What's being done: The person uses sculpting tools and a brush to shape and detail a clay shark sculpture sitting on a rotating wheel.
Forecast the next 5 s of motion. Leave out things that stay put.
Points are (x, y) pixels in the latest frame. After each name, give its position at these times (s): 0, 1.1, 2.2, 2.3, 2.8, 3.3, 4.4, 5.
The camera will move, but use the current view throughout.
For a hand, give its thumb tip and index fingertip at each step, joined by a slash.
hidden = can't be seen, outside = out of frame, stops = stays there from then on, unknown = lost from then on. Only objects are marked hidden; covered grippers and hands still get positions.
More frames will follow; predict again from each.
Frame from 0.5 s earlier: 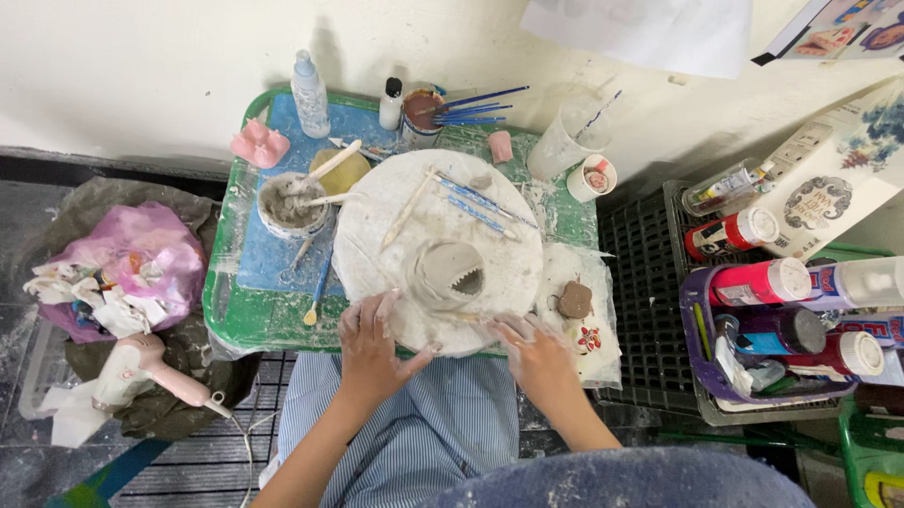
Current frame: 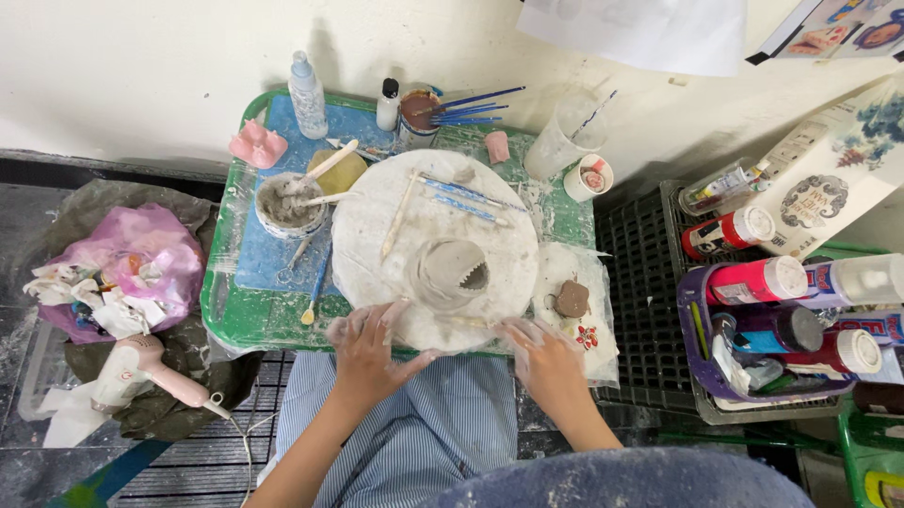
gray clay shark sculpture: (452, 272) (458, 268) (469, 264) (471, 261) (476, 252) (479, 250) (477, 226) (479, 222)
left hand: (436, 356)/(401, 303) (429, 355)/(424, 329) (449, 357)/(449, 336) (458, 358)/(458, 334) (480, 363)/(478, 339) (407, 335)/(399, 321) (435, 333)/(437, 308) (452, 336)/(447, 326)
right hand: (516, 342)/(498, 317) (515, 345)/(499, 323) (516, 357)/(501, 326) (518, 357)/(499, 323) (519, 347)/(500, 322) (518, 340)/(505, 311) (519, 321)/(504, 290) (507, 323)/(492, 281)

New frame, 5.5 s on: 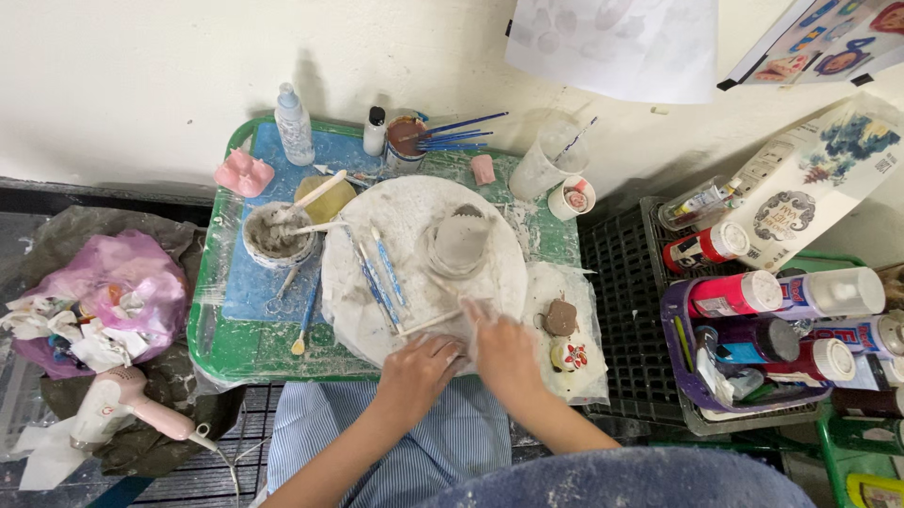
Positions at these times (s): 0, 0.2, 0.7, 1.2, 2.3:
gray clay shark sculpture: (458, 241) (456, 239) (468, 263) (410, 287) (405, 247)
short wooden sculpting knife: (439, 281) (439, 279) (529, 294) (497, 299) (476, 336)
long wooden modeling tool: (432, 322) (432, 322) (405, 311) (374, 163) (374, 163)
left hand: (458, 366)/(457, 350) (458, 363)/(456, 348) (394, 339)/(388, 335) (341, 288)/(333, 284) (428, 356)/(418, 343)
right hand: (484, 338)/(470, 299) (477, 331)/(468, 294) (543, 304)/(540, 292) (511, 313)/(508, 301) (469, 345)/(453, 330)

